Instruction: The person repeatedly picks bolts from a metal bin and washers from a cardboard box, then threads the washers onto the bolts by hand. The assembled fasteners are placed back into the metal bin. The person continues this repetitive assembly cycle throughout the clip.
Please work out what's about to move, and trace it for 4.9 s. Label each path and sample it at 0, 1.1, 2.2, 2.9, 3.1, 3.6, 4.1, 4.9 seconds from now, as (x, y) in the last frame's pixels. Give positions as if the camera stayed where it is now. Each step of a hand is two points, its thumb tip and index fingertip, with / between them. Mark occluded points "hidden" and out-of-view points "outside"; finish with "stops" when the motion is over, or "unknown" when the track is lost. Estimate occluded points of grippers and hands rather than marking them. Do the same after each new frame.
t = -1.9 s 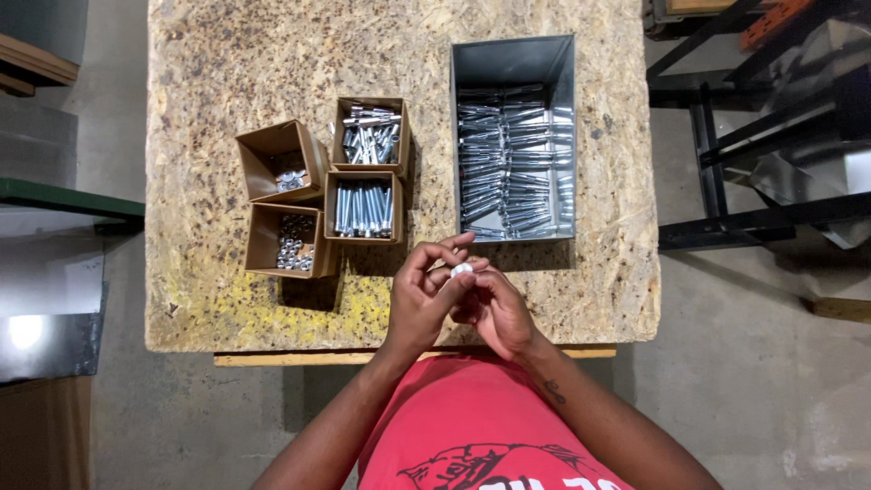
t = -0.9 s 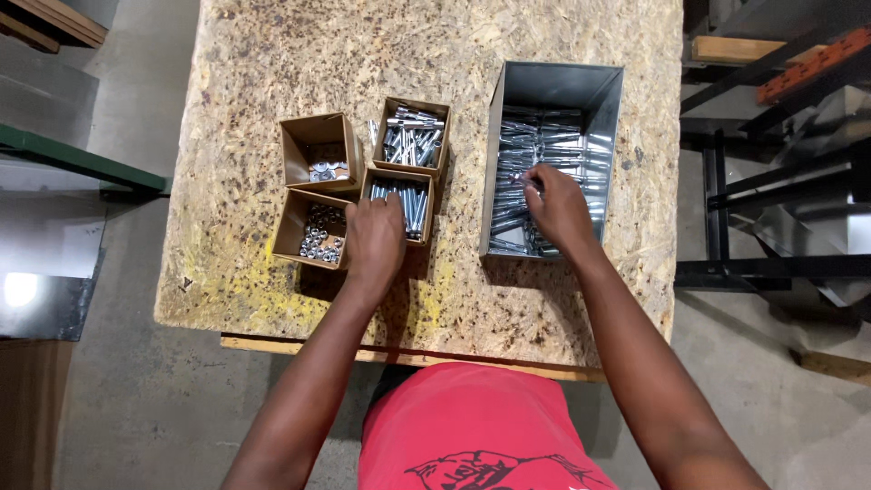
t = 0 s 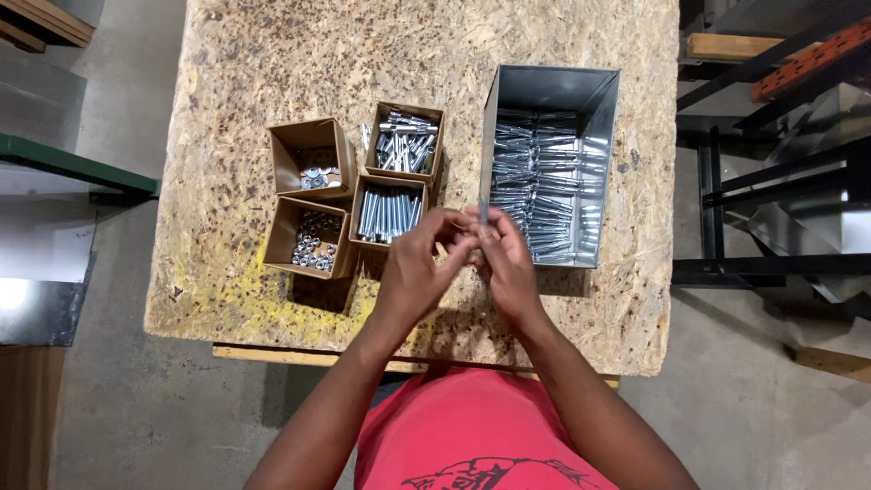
silver threaded bolt: (483, 218) (443, 205) (442, 276) (426, 282) (413, 283) (390, 274) (391, 304) (394, 314)
silver metal sleeve: hidden (416, 180) (444, 277) (428, 284) (414, 285) (402, 296) (391, 308) (394, 318)
flat silver washer: hidden hidden hidden (306, 152) (302, 156) (366, 274) (390, 293) (394, 303)
left hand: (473, 242)/(471, 224) (406, 177)/(412, 161) (321, 163)/(324, 165) (302, 145)/(315, 125) (300, 148)/(299, 121) (369, 266)/(369, 247) (337, 240)/(343, 235) (341, 230)/(345, 228)
right hand: (486, 233)/(473, 214) (457, 227)/(451, 205) (449, 272)/(441, 269) (426, 275)/(419, 271) (412, 276)/(405, 271) (398, 276)/(398, 269) (398, 300)/(395, 290) (399, 315)/(394, 305)

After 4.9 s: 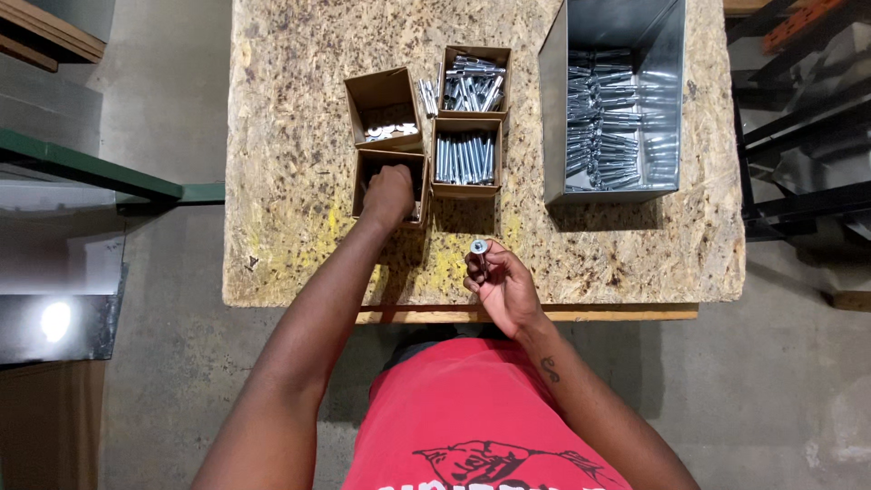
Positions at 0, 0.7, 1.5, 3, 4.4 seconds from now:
silver threaded bolt: (480, 257) (483, 257) (514, 258) (618, 205) (613, 213)
flat silver washer: (479, 246) (482, 249) hidden (617, 200) (611, 211)
small hex nut: hidden (478, 243) (513, 255) (617, 198) (609, 210)
left hand: (402, 194)/(404, 193) (475, 239)/(470, 231) (518, 256)/(517, 249) (639, 185)/(643, 183) (630, 202)/(618, 196)
right hand: (487, 257)/(479, 248) (491, 259)/(485, 251) (516, 261)/(513, 259) (614, 213)/(601, 201) (612, 226)/(608, 221)

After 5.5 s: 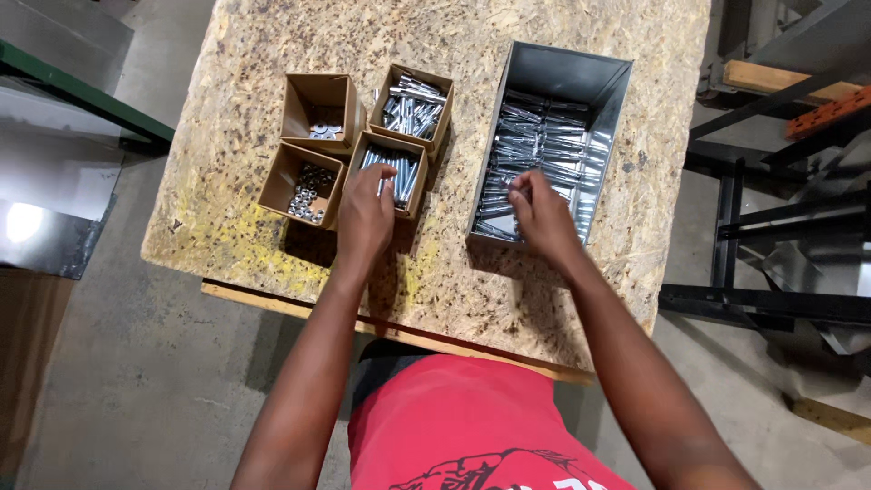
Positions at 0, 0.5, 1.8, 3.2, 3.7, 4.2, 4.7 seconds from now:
silver threaded bolt: hidden hidden (420, 196) (440, 222) (420, 204) (422, 235) (439, 271)
silver metal sleeve: hidden hidden hidden (406, 105) (395, 160) (423, 236) (439, 274)
left hand: (390, 188)/(395, 177) (400, 188)/(389, 174) (415, 184)/(404, 179) (403, 109)/(398, 92) (390, 158)/(386, 129) (353, 122)/(352, 120) (347, 117)/(348, 117)
right hand: (511, 198)/(513, 193) (503, 183)/(507, 175) (440, 228)/(445, 193) (448, 242)/(435, 238) (428, 224)/(418, 215) (432, 231)/(426, 237) (447, 274)/(443, 282)

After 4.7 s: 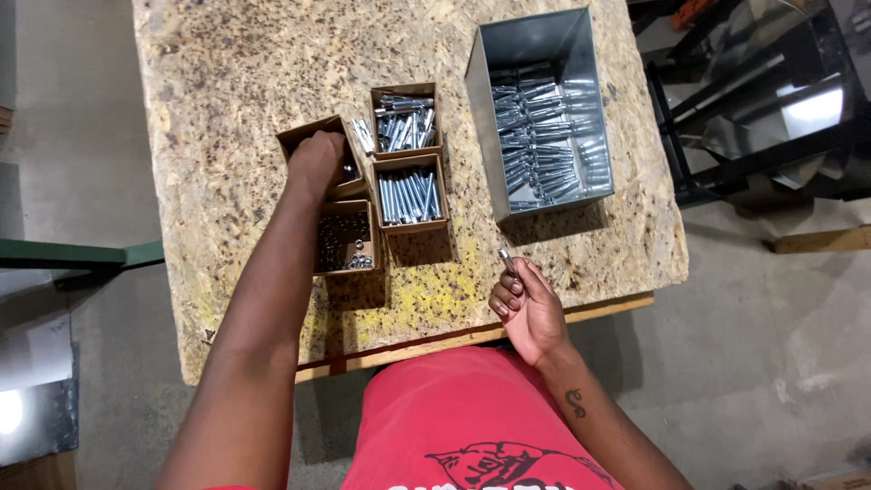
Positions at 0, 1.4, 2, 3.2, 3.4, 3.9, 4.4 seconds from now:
silver threaded bolt: (508, 263) (472, 279) (466, 306) (473, 322) (481, 324) (490, 326) (510, 294)
silver metal sleeve: (509, 265) (473, 281) (467, 310) (475, 315) (481, 317) (492, 320) (513, 296)
flat silver washer: hidden (453, 269) (461, 299) (462, 319) (466, 323) (481, 322) (503, 289)
small hex nut: hidden hidden hidden (457, 327) (462, 330) (479, 330) (500, 289)
left hand: (326, 161)/(327, 161) (450, 265)/(453, 255) (365, 220)/(369, 219) (462, 335)/(455, 320) (464, 337)/(457, 323) (476, 336)/(476, 323) (483, 293)/(485, 281)
right hand: (516, 262)/(516, 271) (483, 277)/(480, 279) (473, 297)/(472, 300) (493, 306)/(485, 310) (504, 310)/(496, 310) (500, 308)/(490, 310) (519, 287)/(512, 288)

